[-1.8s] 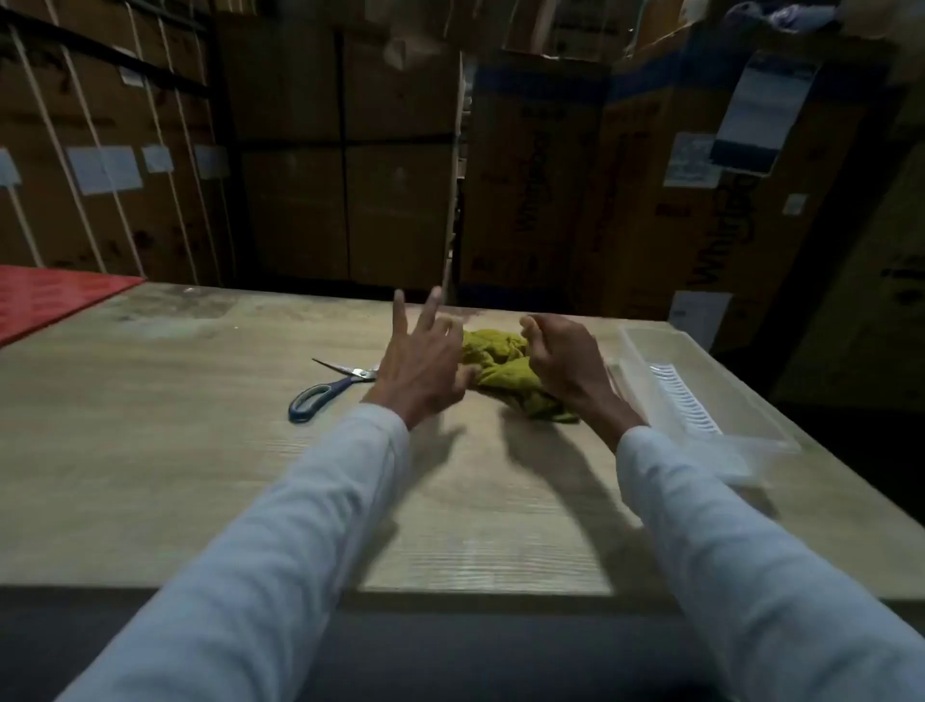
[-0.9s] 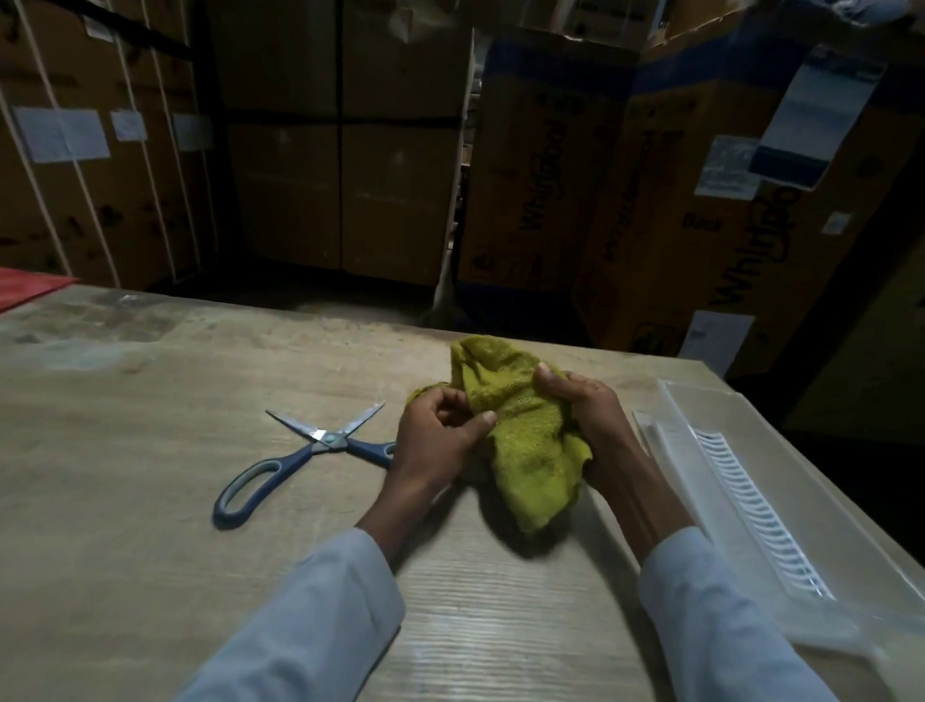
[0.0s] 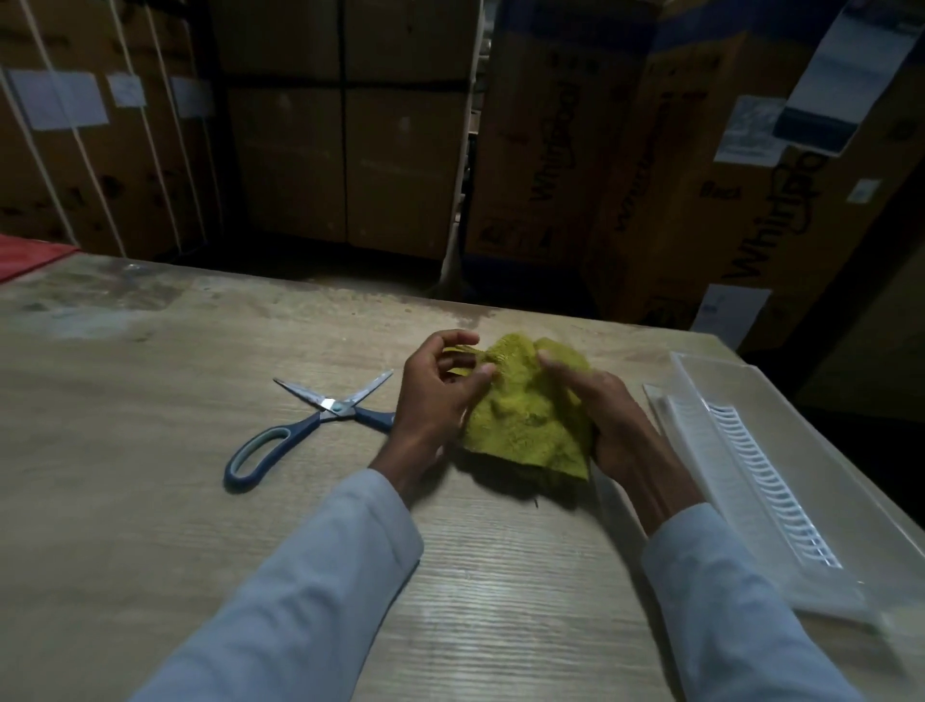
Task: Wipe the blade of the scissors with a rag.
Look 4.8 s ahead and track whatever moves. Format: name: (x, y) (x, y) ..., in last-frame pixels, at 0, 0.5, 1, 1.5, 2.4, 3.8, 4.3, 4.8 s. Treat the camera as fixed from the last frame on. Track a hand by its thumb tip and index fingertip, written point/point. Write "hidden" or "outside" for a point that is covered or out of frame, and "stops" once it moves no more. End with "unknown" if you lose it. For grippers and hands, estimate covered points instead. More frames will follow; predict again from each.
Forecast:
blue-handled scissors: (332, 411) (342, 407) (355, 372) (405, 390) (428, 392) (428, 392) (434, 394) (427, 402)
yellow-green rag: (526, 408) (530, 390) (513, 401) (512, 396) (492, 381) stops
left hand: (491, 371)/(477, 341) (352, 390)/(309, 390) (338, 385)/(318, 387) (418, 419)/(355, 419) (447, 417)/(373, 438) (436, 410)/(393, 436) (447, 411)/(389, 440) (442, 415)/(390, 441)
right hand: (537, 362)/(529, 370) (527, 368)/(542, 349) (508, 383)/(516, 363) (519, 379)/(523, 362) (457, 390)/(456, 368) (437, 353)/(447, 377) (466, 346)/(450, 375) (437, 369)/(454, 376)

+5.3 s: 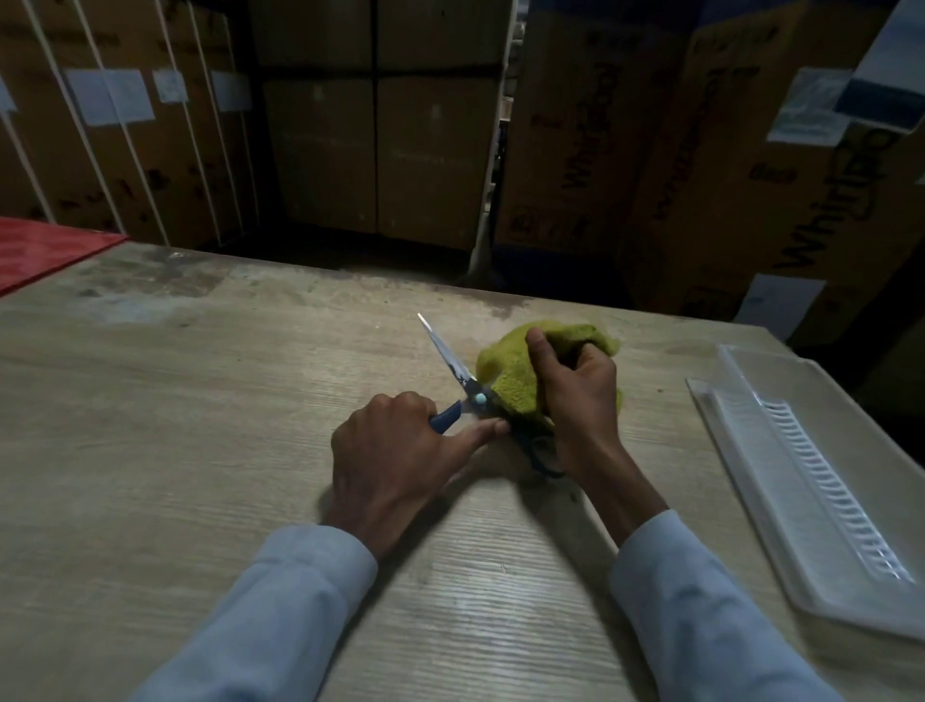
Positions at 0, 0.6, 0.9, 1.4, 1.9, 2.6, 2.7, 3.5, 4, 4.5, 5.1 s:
blue-handled scissors: (477, 400) (462, 400) (459, 403) (474, 404) (473, 403) (473, 407) (472, 404) (474, 412) (471, 420) (443, 414) (447, 406)
yellow-green rag: (532, 369) (530, 367) (540, 366) (554, 365) (551, 365) (549, 368) (548, 367) (552, 369) (579, 357) (514, 361) (569, 351)
left hand: (508, 417)/(420, 449) (494, 414)/(412, 446) (495, 417)/(412, 447) (499, 418)/(423, 446) (496, 412)/(421, 451) (491, 413)/(418, 454) (488, 412)/(417, 452) (491, 418)/(419, 459) (489, 429)/(411, 465) (475, 423)/(401, 453) (461, 412)/(388, 446)
right hand: (532, 331)/(531, 345) (518, 353)/(508, 353) (471, 389)/(506, 364) (498, 366)/(512, 367) (491, 366)/(511, 367) (519, 344)/(529, 372) (514, 346)/(523, 367) (514, 347)/(532, 381) (608, 321)/(601, 337) (480, 400)/(463, 386) (603, 347)/(595, 332)

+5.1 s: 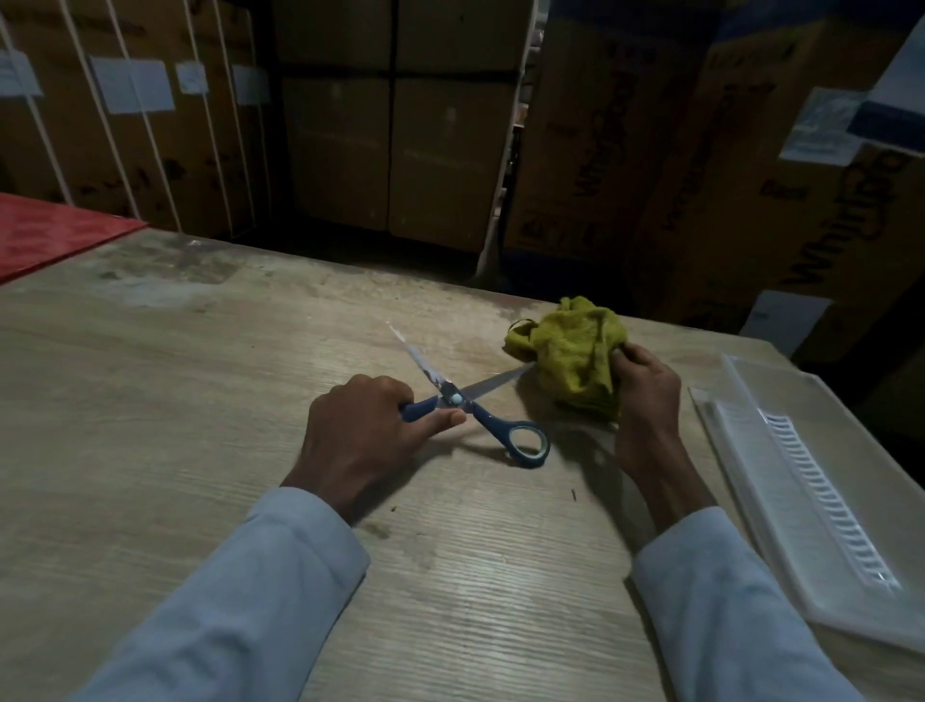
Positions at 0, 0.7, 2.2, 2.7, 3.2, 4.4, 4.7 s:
blue-handled scissors: (455, 400) (458, 361) (456, 370) stops
yellow-green rag: (575, 353) (533, 371) (563, 347) (562, 370) stops
left hand: (469, 406)/(396, 436) (445, 367)/(338, 308) (456, 377)/(460, 366) stops
right hand: (609, 351)/(601, 336) (547, 366)/(536, 353) (472, 372)/(475, 347) (468, 357)/(480, 342) (462, 365)/(482, 332) (472, 358)/(494, 338) (462, 358)/(489, 335)

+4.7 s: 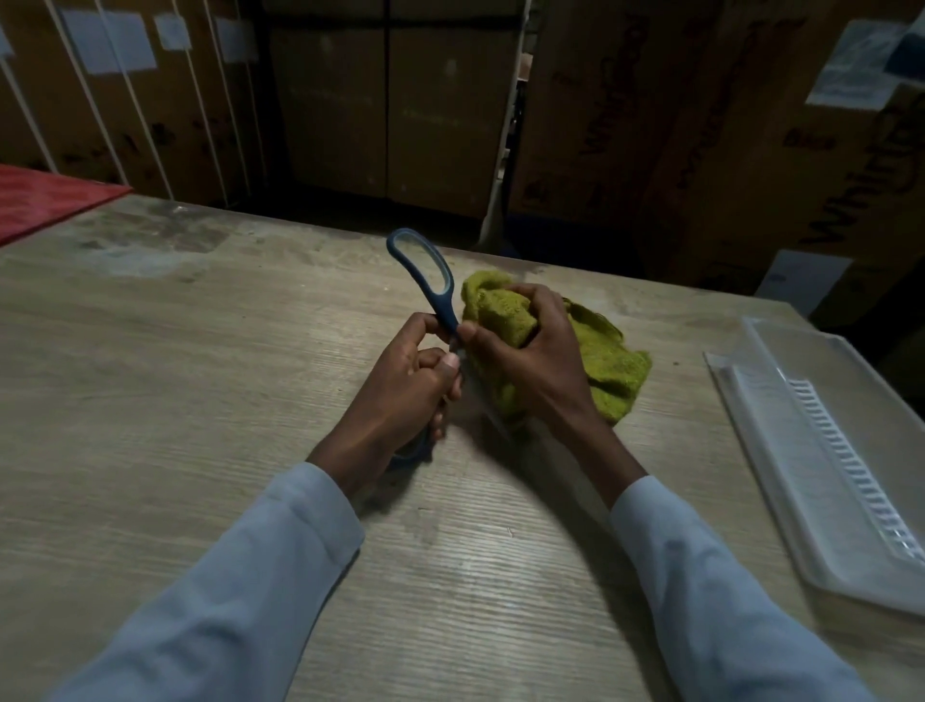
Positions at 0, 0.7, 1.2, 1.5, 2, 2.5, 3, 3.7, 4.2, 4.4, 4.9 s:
blue-handled scissors: (455, 342) (461, 359) (432, 330) (433, 323) (457, 355) (436, 307) (457, 356) (457, 356) (444, 345) stops
yellow-green rag: (575, 340) (543, 335) (513, 324) (516, 322) (550, 330) (519, 327) (541, 309) (573, 294) (570, 356) (579, 357) (575, 362)
left hand: (453, 350)/(462, 335) (453, 357)/(461, 350) (440, 366)/(455, 344) (452, 364)/(461, 347) (456, 363)/(463, 351) (449, 366)/(462, 332) (452, 356)/(460, 338) stops
right hand: (463, 323)/(492, 299) (519, 287)/(521, 312) (493, 315)/(472, 327) (466, 345)/(480, 316) (493, 292)/(499, 299) (471, 326)/(519, 296) (572, 277)/(558, 297) (514, 298)/(521, 284) (459, 340)/(457, 329) (477, 320)/(480, 319) (456, 325)/(477, 330)

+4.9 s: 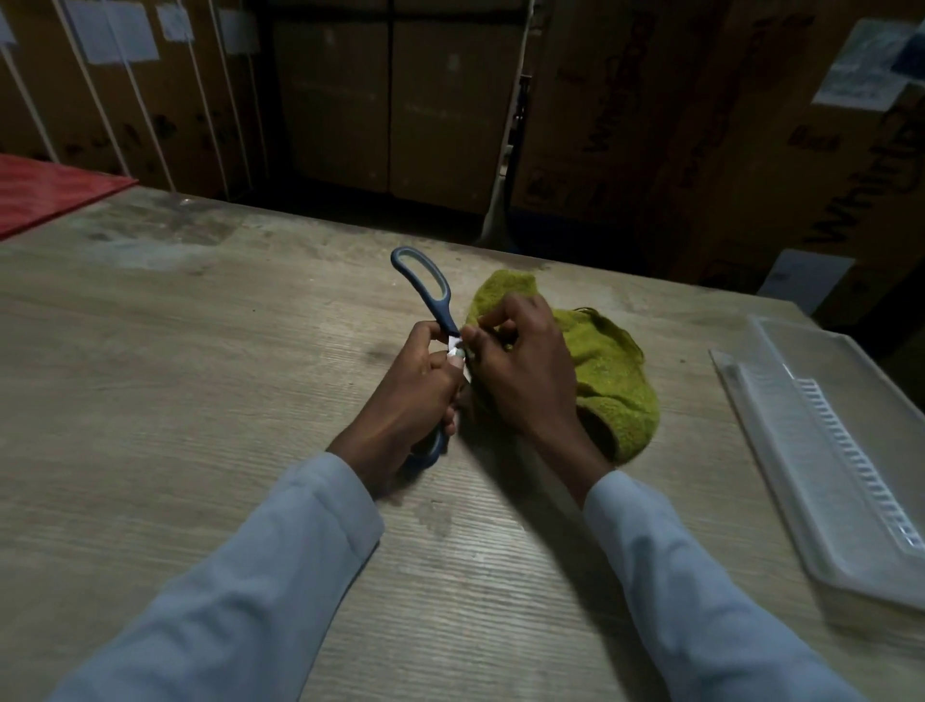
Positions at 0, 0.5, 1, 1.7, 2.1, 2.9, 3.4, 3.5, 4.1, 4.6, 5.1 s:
blue-handled scissors: (455, 347) (450, 342) (467, 355) (457, 346) (460, 319) (460, 354) (463, 348) (466, 340) (466, 321) (431, 326) (417, 330)
yellow-green rag: (585, 359) (589, 367) (613, 355) (604, 364) (595, 332) (567, 336) (605, 385) (595, 371) (623, 375) (582, 389) (586, 308)
left hand: (458, 354)/(466, 334) (456, 352)/(465, 334) (466, 350)/(471, 335) (461, 344)/(465, 330) (465, 333)/(470, 315) (446, 365)/(445, 365) (441, 362)/(443, 351) (453, 353)/(443, 333) (453, 359)/(432, 319) (410, 314)/(403, 306) (369, 291)/(388, 299)
right hand: (467, 322)/(487, 326) (478, 318)/(487, 320) (542, 279)/(542, 292) (486, 308)/(501, 314) (630, 286)/(608, 289) (592, 284)/(566, 276) (476, 311)/(519, 296) (506, 307)/(534, 305) (538, 298)/(571, 290) (419, 380)/(459, 321) (592, 297)/(627, 268)

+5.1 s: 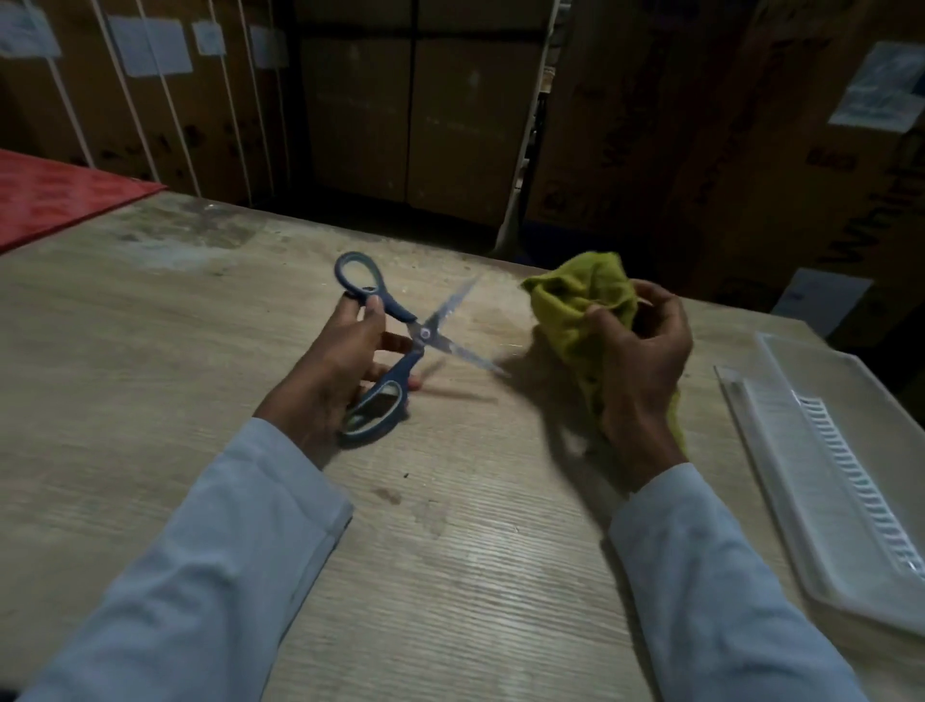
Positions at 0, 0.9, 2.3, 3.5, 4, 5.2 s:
blue-handled scissors: (423, 334) (432, 347) stops
yellow-green rag: (588, 318) (625, 402) (638, 455) (614, 436) (592, 430) (600, 434)
left hand: (378, 294)/(397, 303) (435, 303)/(425, 300) (425, 302)/(413, 296) stops
right hand: (594, 308)/(629, 280) (454, 379)/(453, 340) (474, 428)/(469, 419) (461, 418)/(472, 419) (438, 386)/(440, 387) (450, 364)/(456, 362)

